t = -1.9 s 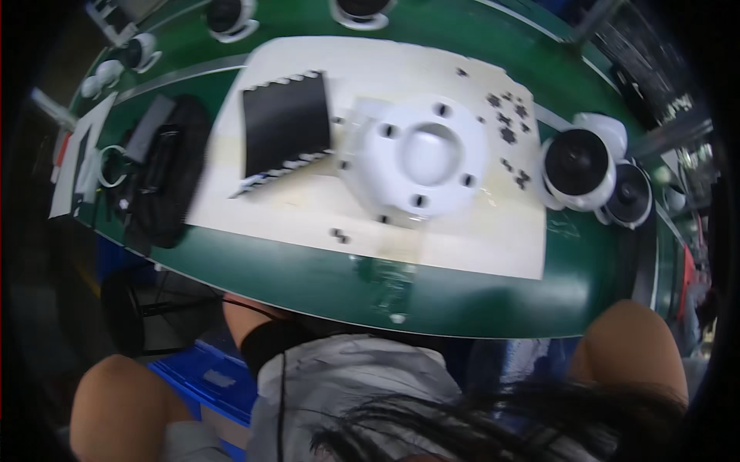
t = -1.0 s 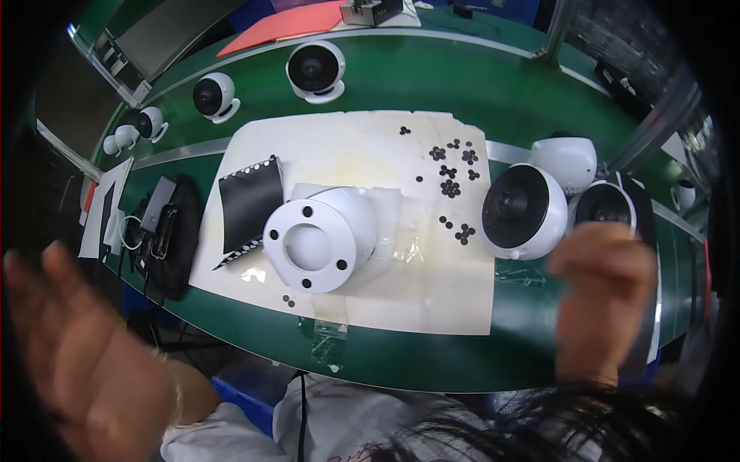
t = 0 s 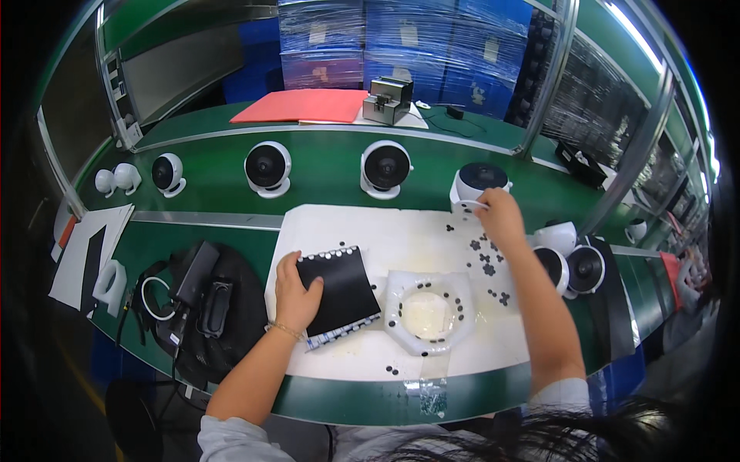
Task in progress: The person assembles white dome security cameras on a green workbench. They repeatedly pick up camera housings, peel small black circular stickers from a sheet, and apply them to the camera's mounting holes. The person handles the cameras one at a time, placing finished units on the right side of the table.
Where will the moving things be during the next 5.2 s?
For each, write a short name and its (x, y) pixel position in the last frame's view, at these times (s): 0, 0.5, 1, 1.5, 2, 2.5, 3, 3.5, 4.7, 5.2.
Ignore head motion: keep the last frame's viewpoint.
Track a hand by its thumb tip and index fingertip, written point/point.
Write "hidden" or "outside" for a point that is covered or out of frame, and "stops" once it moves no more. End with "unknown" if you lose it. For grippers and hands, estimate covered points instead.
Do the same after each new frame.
white dome camera: (480, 188) (480, 175) (525, 185) stops
white dome camera: (550, 270) (550, 270) (550, 270) (540, 269) (448, 304) (434, 305) stops
black sticker sheet: (339, 293) (341, 301) (323, 294) (399, 380) (456, 386) (411, 367) (414, 369) (407, 368) (398, 375) (401, 382)
left hand: (316, 280)/(297, 253) (314, 288)/(299, 257) (285, 280)/(280, 259) (371, 349)/(366, 328) (441, 373)/(445, 353) (391, 353)/(381, 330) (392, 358)/(380, 345) (387, 355)/(376, 346) (389, 361)/(378, 352) (395, 374)/(397, 360)
right hand: (478, 211)/(483, 204) (471, 204)/(476, 203) (510, 325)/(515, 305) (534, 308)/(541, 300) (460, 284)/(453, 263) (447, 356)/(446, 321) (456, 349)/(450, 332) (464, 341)/(460, 333) (448, 359)/(438, 355) (427, 371)/(421, 352)

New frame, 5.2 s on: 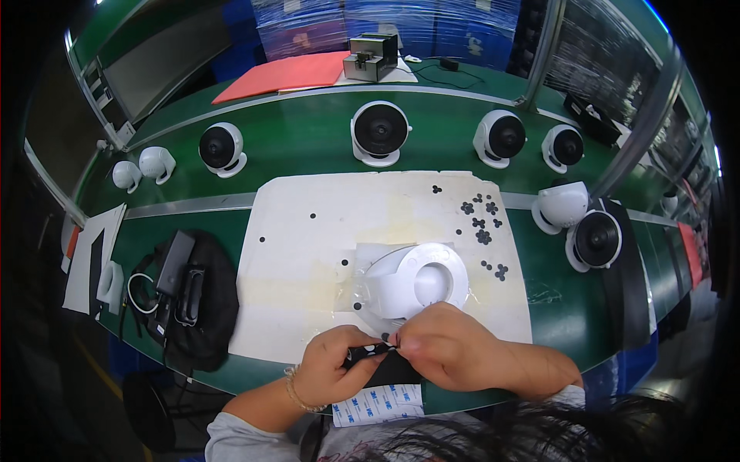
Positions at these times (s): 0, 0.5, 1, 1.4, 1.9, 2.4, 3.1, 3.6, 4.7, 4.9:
white dome camera: (416, 281) (416, 288) (414, 292) (411, 288) (403, 288) (400, 288) (397, 289) (401, 287) stops
black sticker sheet: (384, 367) (411, 357) (407, 359) stops
left hand: (377, 359)/(377, 344) (373, 367)/(391, 348) (364, 371)/(385, 353) (364, 367)/(383, 348) (366, 364)/(385, 347) (371, 359)/(386, 347) (365, 365)/(389, 343) (376, 354)/(387, 347) (376, 358)/(387, 346) (376, 360)/(390, 345)
right hand: (404, 362)/(390, 344) (460, 257)/(468, 200) (454, 270)/(457, 214) (454, 274)/(449, 245) (421, 279)/(410, 234) (423, 281)/(409, 250) (418, 278)/(408, 254) (424, 269)/(423, 243) (434, 317)/(434, 313) (428, 324)/(431, 320)

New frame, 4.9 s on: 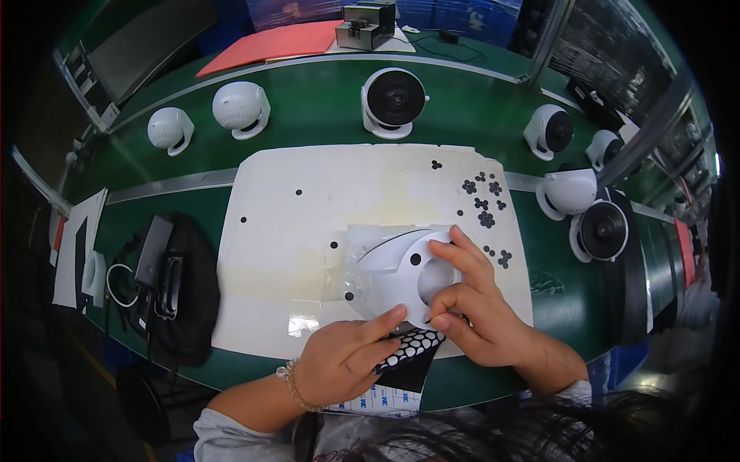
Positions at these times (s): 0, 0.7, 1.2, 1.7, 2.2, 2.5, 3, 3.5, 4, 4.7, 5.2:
white dome camera: (412, 278) (414, 277) (419, 277) (422, 275) (422, 275) (430, 194) (434, 103) (469, 110) stops
white dome camera: (240, 109) (240, 109) (240, 109) (240, 109) (240, 109) (240, 109) (240, 109) (337, 97) (395, 278) (405, 283) (405, 283)
black sticker sheet: (408, 358) (406, 357) (409, 355) (407, 355) (408, 355) (408, 365) (421, 352) (417, 348) (403, 363) (379, 368) (375, 378)
left hand: (376, 357)/(393, 343) (379, 357)/(394, 341) (373, 356)/(388, 341) (374, 352)/(386, 340) (369, 351)/(383, 342) (371, 372)/(391, 358) (378, 374)/(398, 358) (379, 361)/(398, 337) (375, 365)/(389, 345) (375, 359)/(371, 342) (371, 367)/(378, 351)
right hand: (435, 320)/(439, 317) (435, 343)/(435, 321) (464, 316)/(465, 310) (463, 303)/(464, 299) (468, 306)/(472, 277) (470, 205)/(457, 187) (407, 146)/(416, 145) (368, 121)/(378, 110) (461, 256)/(444, 253) (410, 375)/(396, 369) (384, 381)/(370, 366)

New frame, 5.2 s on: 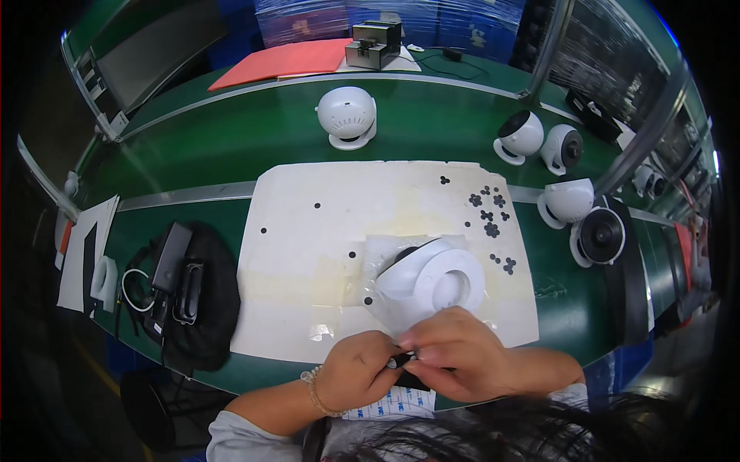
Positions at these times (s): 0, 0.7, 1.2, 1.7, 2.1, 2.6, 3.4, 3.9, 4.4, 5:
white dome camera: (348, 117) (348, 117) (348, 117) (348, 117) (348, 117) (348, 117) (348, 117) (348, 117) (348, 117) (531, 136)
black sticker sheet: (404, 373) (424, 360) (425, 359) (425, 357) (422, 360) (422, 359) (424, 360) (424, 362) (425, 361) (451, 349)
left hand: (396, 366)/(404, 349) (389, 362)/(409, 346) (394, 357)/(405, 349) (397, 353)/(406, 345) (400, 352)/(405, 345) (388, 359)/(407, 345) (395, 357)/(405, 347) (394, 360)/(402, 348) (391, 359)/(400, 348) (429, 353)/(429, 351)
right hand: (415, 372)/(405, 356) (473, 269)/(483, 222) (469, 266)/(478, 222) (449, 284)/(447, 260) (436, 289)/(427, 276) (452, 325)/(453, 322) (448, 337)/(449, 324) (449, 361)/(439, 331) (487, 201)/(490, 180) (498, 160)/(514, 154)

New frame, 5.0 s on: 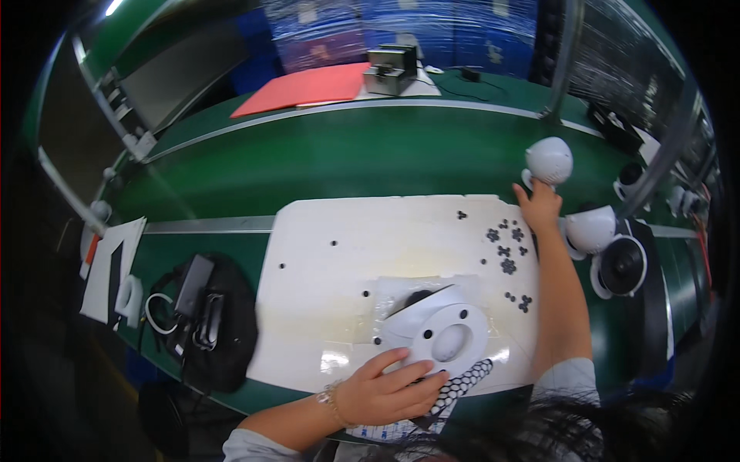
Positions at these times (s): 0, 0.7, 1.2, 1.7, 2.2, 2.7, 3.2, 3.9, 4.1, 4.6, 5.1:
white dome camera: (548, 163) (560, 233) (573, 265) stops
black sticker sheet: (451, 393) (432, 406) (441, 399) (434, 401) (409, 404) (424, 391) (428, 392) stops
left hand: (429, 395)/(429, 393) (439, 381)/(440, 381) (428, 373)/(439, 379) (403, 399)/(418, 392) (402, 399)/(395, 390) (407, 393)/(402, 385) (396, 397)/(397, 389) stops
right hand: (517, 187)/(534, 179) (538, 285)/(548, 258) (546, 327)/(554, 305) (462, 329)/(445, 297) (438, 399)/(437, 389) (466, 380)/(470, 376) (475, 349)/(474, 343) (477, 363)/(475, 355) (475, 364)/(475, 354) (478, 356)/(477, 351) (477, 355)/(477, 350)

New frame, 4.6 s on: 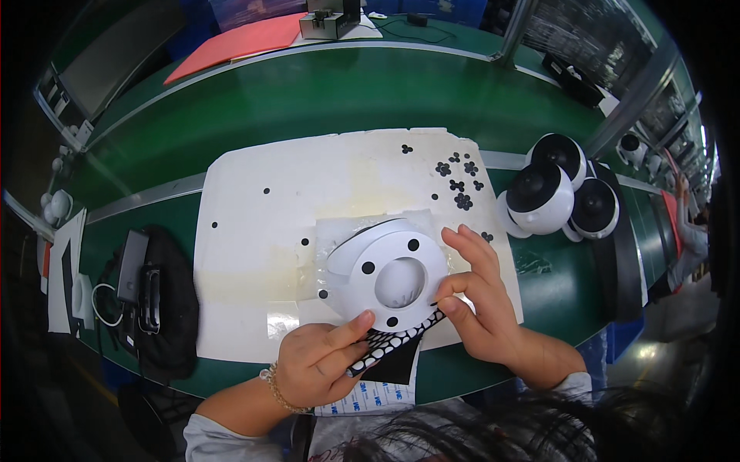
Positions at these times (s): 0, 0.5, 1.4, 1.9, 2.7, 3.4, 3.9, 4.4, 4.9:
white dome camera: (386, 274) (385, 274) (418, 133) (443, 101) stops
white dome camera: (538, 199) (538, 199) (538, 199) (538, 199) (389, 266) stops
black sticker sheet: (391, 353) (390, 354) (395, 356) (405, 356) (377, 367) (360, 355) (362, 350) stops
left hand: (359, 358)/(359, 347) (358, 358)/(357, 350) (373, 383)/(368, 357) (362, 376)/(402, 352) (359, 366)/(363, 347) (342, 356)/(349, 337) (333, 352)/(340, 336) (340, 348)/(333, 336) (336, 351)/(332, 339)
right hand: (443, 302)/(441, 295) (441, 301)/(440, 295) (446, 130)/(442, 129) (456, 233)/(470, 198) (412, 235)/(405, 213) (418, 340)/(410, 324) (436, 326)/(429, 308) (423, 336)/(423, 329) (447, 358)/(444, 342)

